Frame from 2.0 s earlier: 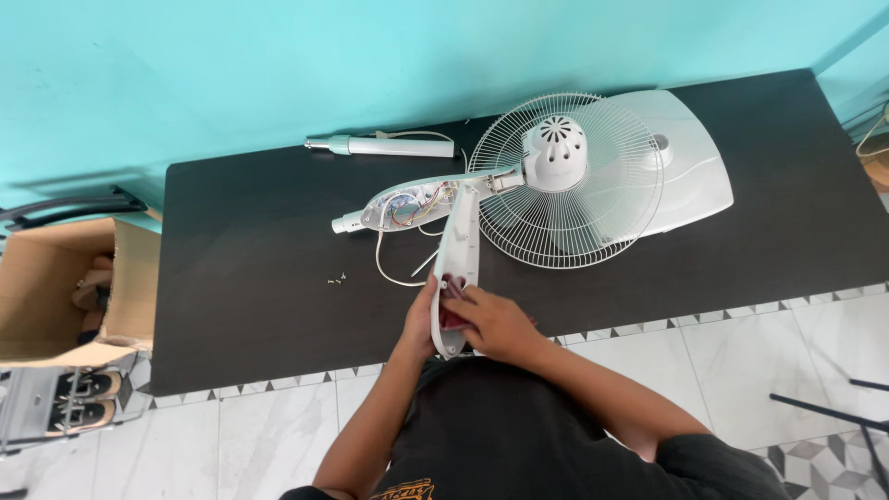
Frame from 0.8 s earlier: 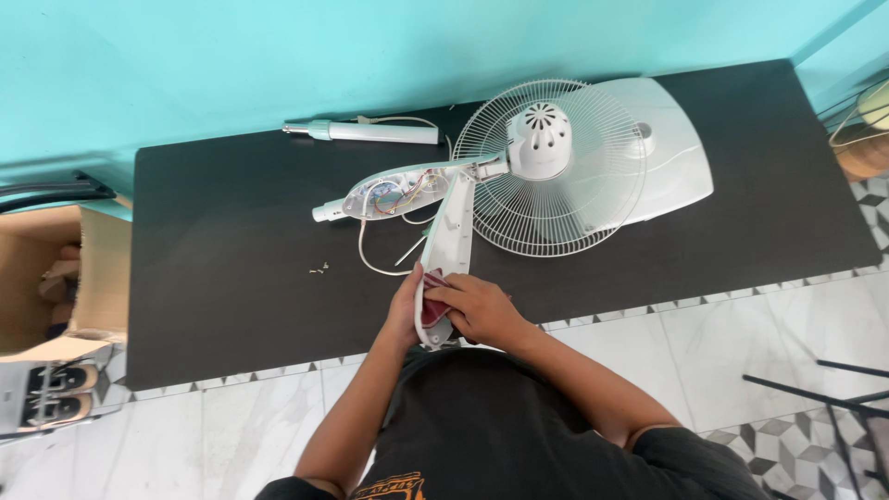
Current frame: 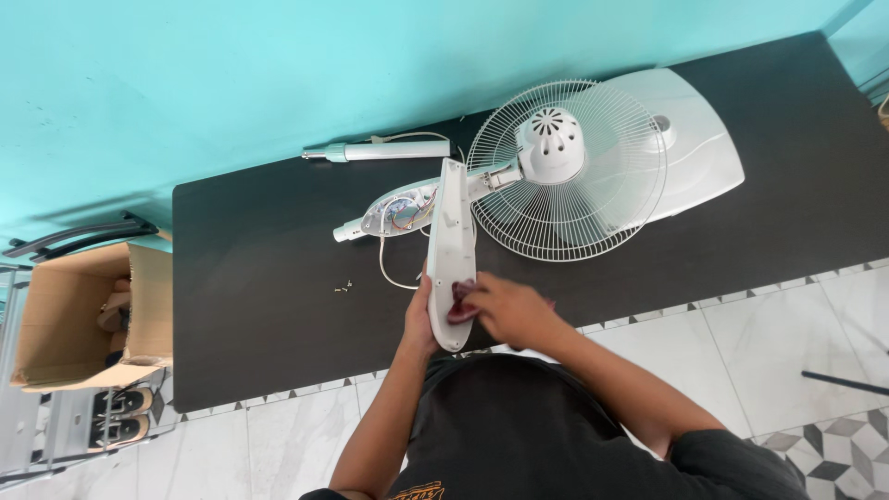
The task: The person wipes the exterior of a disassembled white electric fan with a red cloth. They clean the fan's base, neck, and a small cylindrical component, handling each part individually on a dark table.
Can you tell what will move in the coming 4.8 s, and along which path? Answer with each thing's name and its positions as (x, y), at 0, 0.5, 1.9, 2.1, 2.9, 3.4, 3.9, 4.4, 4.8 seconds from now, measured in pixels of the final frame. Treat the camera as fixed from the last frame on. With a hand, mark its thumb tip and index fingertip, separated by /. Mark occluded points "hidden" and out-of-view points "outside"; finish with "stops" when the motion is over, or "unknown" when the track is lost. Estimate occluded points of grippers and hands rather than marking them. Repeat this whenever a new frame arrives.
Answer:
white plastic fan neck cover: (451, 256) (474, 263) (472, 275) (473, 277) (468, 263) (454, 250) (439, 247) (457, 267) (463, 282)
red checked cloth: (463, 303) (476, 246) (486, 227) (504, 207) (458, 271) (443, 304) (439, 317) (478, 254) (501, 221)
left hand: (421, 273)/(444, 250) (437, 282)/(476, 277) (432, 285)/(478, 277) (431, 290)/(474, 273) (432, 277)/(458, 262) (419, 266)/(454, 247) (407, 264)/(435, 239) (430, 294)/(450, 254) (445, 309)/(455, 267)
right hand: (478, 317)/(464, 305) (493, 269)/(478, 246) (500, 241)/(484, 223) (515, 221)/(500, 199) (466, 290)/(465, 280) (450, 328)/(450, 313) (461, 334)/(438, 324) (501, 266)/(481, 256) (518, 235)/(497, 222)

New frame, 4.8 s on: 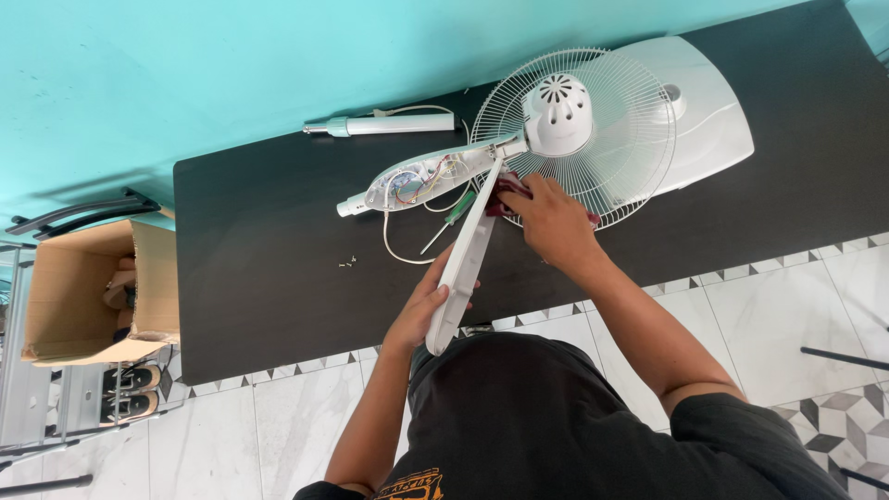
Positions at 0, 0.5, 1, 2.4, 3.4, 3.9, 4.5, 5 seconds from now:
white plastic fan neck cover: (465, 258) (466, 261) (469, 262) (468, 266) (464, 267) (451, 261) (448, 267) (450, 273)
red checked cloth: (506, 196) (504, 200) (505, 209) (515, 212) (512, 226) (478, 252) (473, 261) (471, 274)
left hand: (447, 286)/(457, 244) (448, 285)/(458, 246) (453, 286)/(461, 246) (451, 285)/(464, 248) (444, 285)/(455, 250) (431, 276)/(450, 243) (423, 280)/(445, 246) (425, 281)/(448, 252)
right hand: (522, 211)/(502, 197) (520, 220)/(499, 206) (520, 230)/(501, 217) (525, 225)/(506, 204) (515, 222)/(501, 204) (499, 268)/(477, 248) (495, 276)/(469, 260) (492, 291)/(469, 272)

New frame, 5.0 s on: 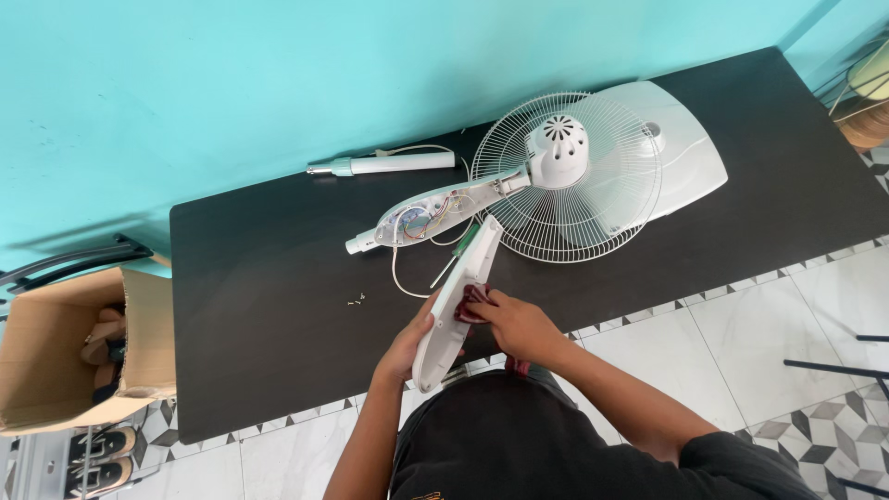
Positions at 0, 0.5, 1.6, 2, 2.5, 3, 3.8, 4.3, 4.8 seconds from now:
white plastic fan neck cover: (453, 304) (451, 297) (457, 293) (456, 294) (448, 282) (447, 280) (445, 274) (457, 272) (428, 249)
red checked cloth: (472, 304) (466, 315) (454, 329) (456, 323) (451, 342) (448, 336) (452, 341) (472, 339) (462, 323)
left hand: (431, 312)/(448, 284) (427, 306)/(445, 279) (438, 300)/(448, 277) (437, 301)/(445, 277) (429, 292)/(438, 266) (427, 290)/(439, 267) (421, 290)/(434, 264) (431, 291)/(443, 261) (390, 267)/(441, 244)
right hand: (494, 320)/(470, 303) (490, 330)/(465, 314) (473, 347)/(455, 329) (464, 341)/(457, 327) (458, 351)/(448, 338) (460, 349)/(457, 343) (463, 349)/(451, 342) (465, 326)/(446, 311) (482, 338)/(470, 328)

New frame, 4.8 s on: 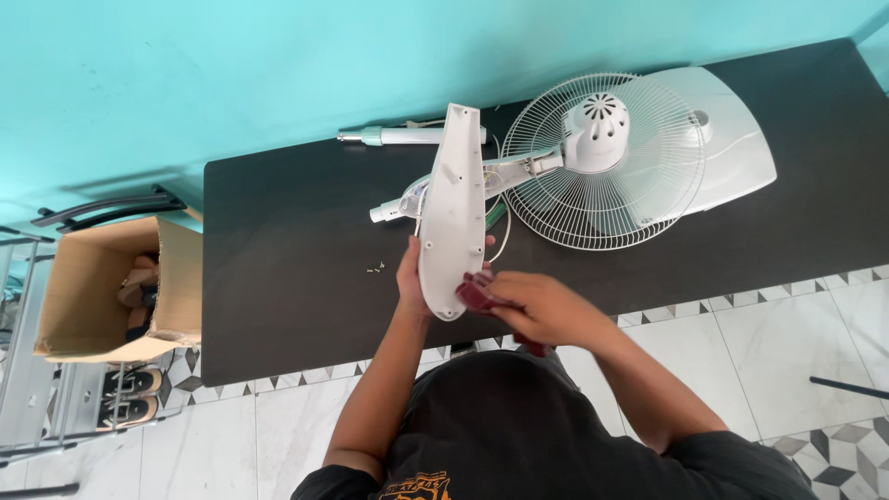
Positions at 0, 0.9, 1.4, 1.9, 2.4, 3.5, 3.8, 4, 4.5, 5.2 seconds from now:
white plastic fan neck cover: (453, 217) (470, 264) (473, 272) (479, 285) (486, 289) (479, 290) stops
red checked cloth: (481, 294) (482, 245) (477, 276) (512, 248) (528, 280) (527, 245) (508, 263) (529, 235) (527, 239) (519, 245)
left hand: (413, 231)/(466, 212) (441, 274)/(463, 251) (443, 279)/(464, 259) (449, 286)/(479, 264) (460, 292)/(485, 268) (456, 294)/(482, 269) (456, 292)/(482, 267) (454, 292)/(481, 268) stops
right hand: (499, 312)/(488, 300) (495, 268)/(476, 247) (494, 297)/(473, 278) (521, 267)/(509, 243) (532, 270)/(519, 247) (542, 258)/(524, 238) (521, 277)/(501, 258) (543, 249)/(526, 230) (544, 252)/(526, 230) (531, 271)/(515, 251)

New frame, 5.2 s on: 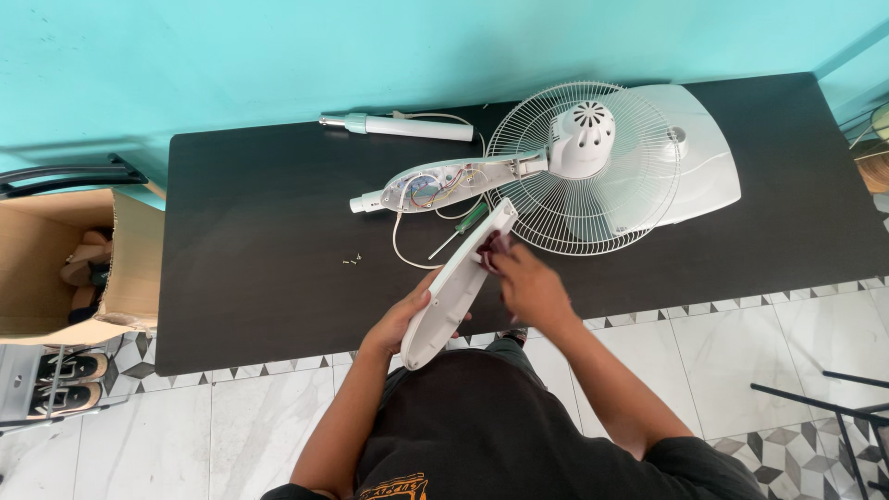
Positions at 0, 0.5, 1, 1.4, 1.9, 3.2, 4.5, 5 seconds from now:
white plastic fan neck cover: (454, 287) (458, 278) (459, 268) (471, 263) (471, 259) (382, 278) (266, 255) (248, 264)
red checked cloth: (496, 251) (509, 222) (522, 229) (482, 242) (515, 216) (432, 262) (397, 293) (434, 283)
left hand: (427, 290)/(453, 266) (425, 287)/(454, 260) (448, 307)/(448, 256) (458, 318)/(446, 249) (457, 321)/(438, 250) (417, 326)/(365, 288) (308, 294)/(266, 269) (359, 233)/(338, 206)
right hand: (506, 277)/(492, 257) (522, 246)/(510, 225) (533, 236)/(521, 213) (494, 266)/(478, 243) (521, 235)/(510, 212) (445, 267)/(425, 255) (411, 298)/(397, 281) (440, 288)/(432, 270)

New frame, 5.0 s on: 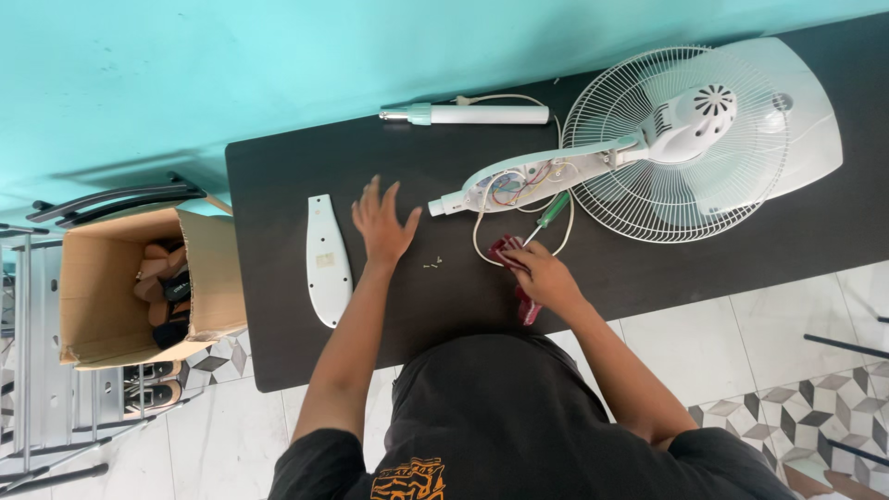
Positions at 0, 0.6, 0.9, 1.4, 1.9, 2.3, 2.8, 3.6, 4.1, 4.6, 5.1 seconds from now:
red checked cloth: (517, 271) (585, 273) (587, 271) (588, 274) (581, 276) (585, 265) (603, 252) stops
white fan pole with green collar: (467, 114) (467, 114) (472, 102) (466, 126) (604, 98) (624, 210) (588, 244) (657, 300) (557, 227) (552, 248) (590, 305)
left hand: (418, 211)/(394, 184) (460, 153)/(462, 118) (463, 128)/(474, 103) (454, 136)/(459, 124) (498, 126)/(494, 105) (523, 202)/(502, 182) (493, 215)/(495, 209) (576, 276)/(568, 263) (514, 199)/(503, 201) (490, 192)/(478, 191) (491, 242)/(497, 243)
right hand: (515, 269)/(505, 251) (569, 251)/(565, 230) (567, 258)/(564, 236) (565, 258)/(561, 235) (554, 252)/(551, 227) (567, 238)/(558, 217) (580, 292)/(536, 301) (597, 342)/(547, 328) (524, 272)/(521, 238) (535, 275)/(521, 236) (575, 308)/(538, 306)

